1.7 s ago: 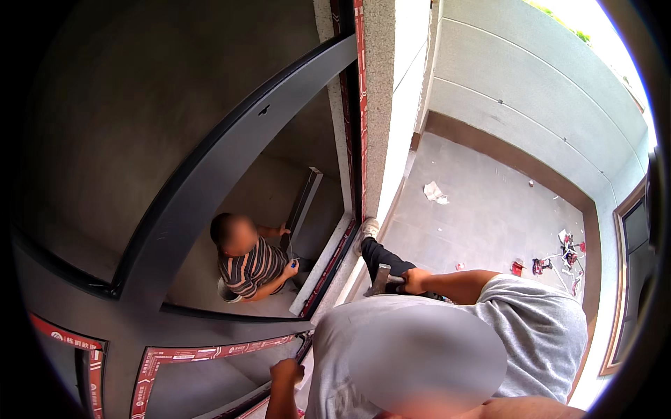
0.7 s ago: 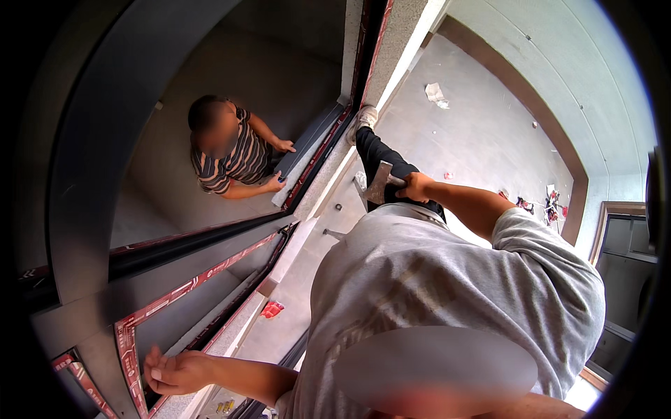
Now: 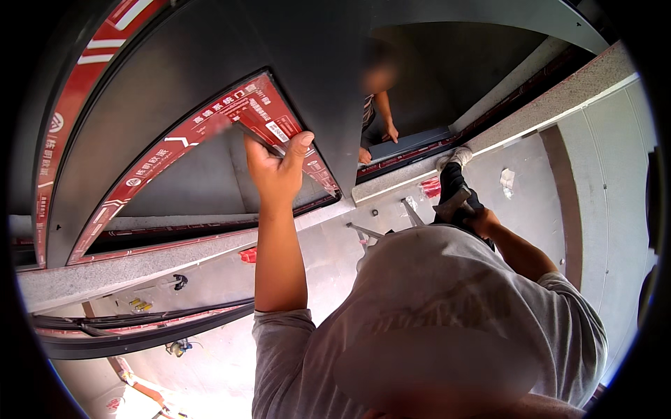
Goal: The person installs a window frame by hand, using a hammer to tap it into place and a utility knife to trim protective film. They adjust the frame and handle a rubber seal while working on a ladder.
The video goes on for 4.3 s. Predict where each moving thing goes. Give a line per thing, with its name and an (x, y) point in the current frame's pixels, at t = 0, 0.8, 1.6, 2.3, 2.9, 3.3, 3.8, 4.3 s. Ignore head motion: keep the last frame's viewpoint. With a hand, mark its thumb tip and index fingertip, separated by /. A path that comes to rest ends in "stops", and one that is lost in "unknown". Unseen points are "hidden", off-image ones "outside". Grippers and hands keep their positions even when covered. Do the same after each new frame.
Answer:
hatchet-style hammer: (461, 206) (465, 219) (460, 230) (461, 234) (460, 235) (459, 233) (455, 227) (455, 226)
black door sash with red protective film: (304, 152) (308, 154) (310, 155) (322, 174) (321, 178) (319, 178) (313, 167) (315, 174)
left hand: (307, 133)/(272, 115) (314, 129)/(270, 118) (311, 119)/(274, 120) (317, 112)/(280, 117) (311, 111)/(279, 109) (311, 111)/(278, 110) (303, 99)/(267, 110) (305, 97)/(266, 113)
right hand: (464, 221)/(472, 219) (475, 238)/(482, 229) (464, 248)/(471, 248) (462, 252)/(470, 255) (461, 251)/(467, 254) (460, 250)/(467, 252) stops

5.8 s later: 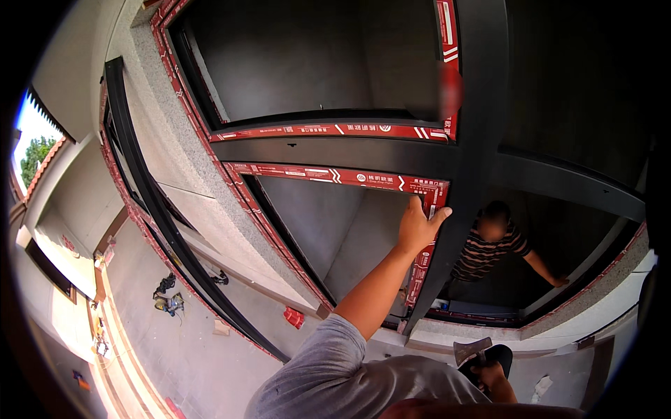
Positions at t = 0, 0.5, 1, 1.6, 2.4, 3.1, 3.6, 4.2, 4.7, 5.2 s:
hatchet-style hammer: (475, 352) (470, 350) (472, 353) (472, 354) (478, 355) (479, 355) (480, 359) (480, 359) (478, 369) (454, 375)
black door sash with red protective film: (423, 262) (411, 254) (409, 254) (406, 260) (411, 259) (411, 259) (411, 264) (411, 267) (400, 257) (375, 273)
left hand: (447, 210)/(421, 203) (442, 208)/(418, 205) (441, 208)/(416, 206) (438, 208)/(414, 203) (446, 214)/(420, 206) (447, 213)/(418, 206) (445, 208)/(421, 199) (445, 208)/(420, 198) (438, 223)/(414, 211) (420, 246)/(408, 238)
right hand: (473, 369)/(478, 376) (466, 368)/(471, 374) (467, 370)/(470, 375) (467, 369)/(471, 376) (472, 372)/(476, 378) (472, 371)/(476, 377) (474, 375)/(477, 381) (474, 374)/(477, 380) (473, 383)/(477, 390) (452, 389)/(456, 389)

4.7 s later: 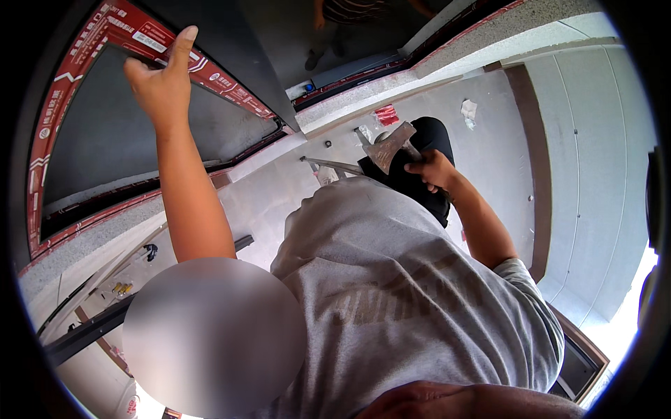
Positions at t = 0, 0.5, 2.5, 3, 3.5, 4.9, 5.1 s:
hatchet-style hammer: (402, 148) (378, 159) (395, 161) hidden hidden (350, 94) (337, 98)
black door sash with red protective film: (222, 82) (216, 114) (268, 108) stops
left hand: (194, 29)/(158, 46) (208, 69)/(188, 74) unknown
right hand: (408, 168)/(418, 171) (388, 178)/(391, 173) (392, 172)/(400, 175) unknown

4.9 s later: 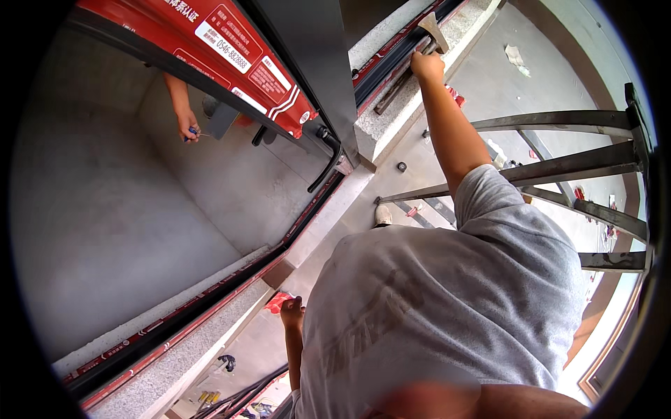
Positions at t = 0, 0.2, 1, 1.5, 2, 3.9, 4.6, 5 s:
black door sash with red protective film: (288, 110) (288, 110) (288, 110) (294, 116) (311, 120) (258, 97) (207, 106) (207, 106)
left hand: (300, 297)/(298, 301) (299, 274)/(295, 276) (282, 158)/(287, 155) (296, 111)/(296, 111) (303, 119)/(306, 119) (275, 121)/(267, 116) (204, 271)/(189, 272) (155, 361)/(148, 363)
right hand: (416, 52)/(429, 57) (406, 72)/(414, 70) (339, 157)/(339, 166) (397, 200)/(398, 205) (409, 215)/(411, 220) (437, 221)/(440, 220) (416, 214)/(416, 213) (385, 217)/(387, 218)

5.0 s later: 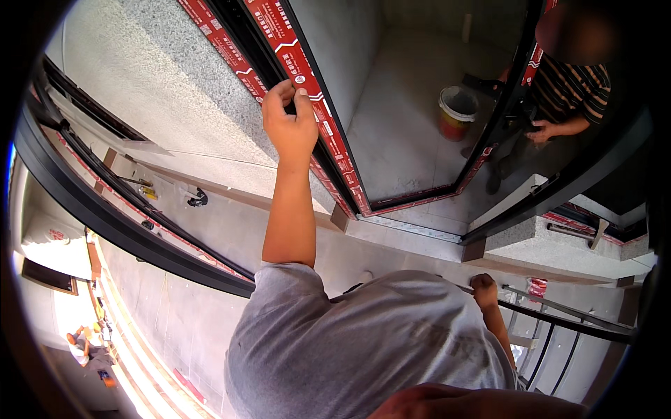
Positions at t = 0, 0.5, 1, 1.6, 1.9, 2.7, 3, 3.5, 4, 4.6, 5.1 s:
black door sash with red protective film: (513, 100) (513, 100) (513, 100) (513, 100) (513, 100) (501, 34) (502, 29) (500, 28) (498, 30) (502, 16) (509, 10)
left hand: (303, 91)/(291, 83) (191, 64)/(177, 56) (179, 49)/(162, 40) (186, 45)/(179, 39) (187, 42)/(181, 38) (198, 42)/(196, 42) (197, 42)/(195, 44) (197, 42)/(196, 41) (197, 41)/(195, 41) (180, 42)/(162, 31) (200, 17)/(156, 13)
right hand: (475, 279)/(473, 282) (493, 223)/(514, 183) unknown

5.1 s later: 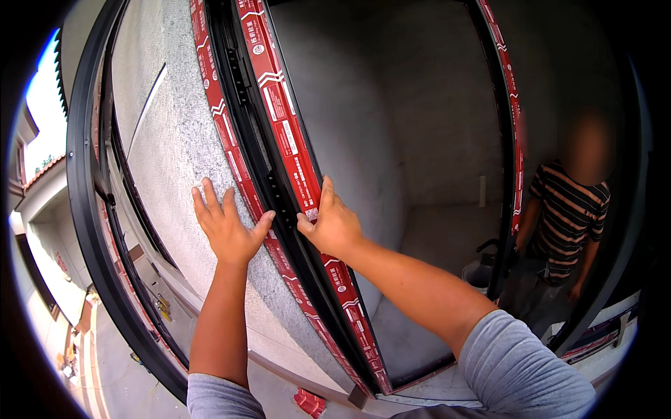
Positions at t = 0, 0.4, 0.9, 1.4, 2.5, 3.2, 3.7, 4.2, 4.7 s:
black door sash with red protective film: (514, 204) (515, 202) (257, 90) (257, 90) (257, 90) (257, 90) (257, 90) (257, 90) (270, 63)
left hand: (265, 212)/(229, 190) (263, 213)/(232, 197) (264, 212)/(235, 199) (261, 211)/(237, 198) (258, 210)/(242, 201) stops
right hand: (303, 218)/(332, 178) (319, 259)/(341, 218) (326, 220)/(328, 197) (225, 74)/(234, 77) (229, 78)/(241, 84) (214, 4)/(220, 8) outside outside outside

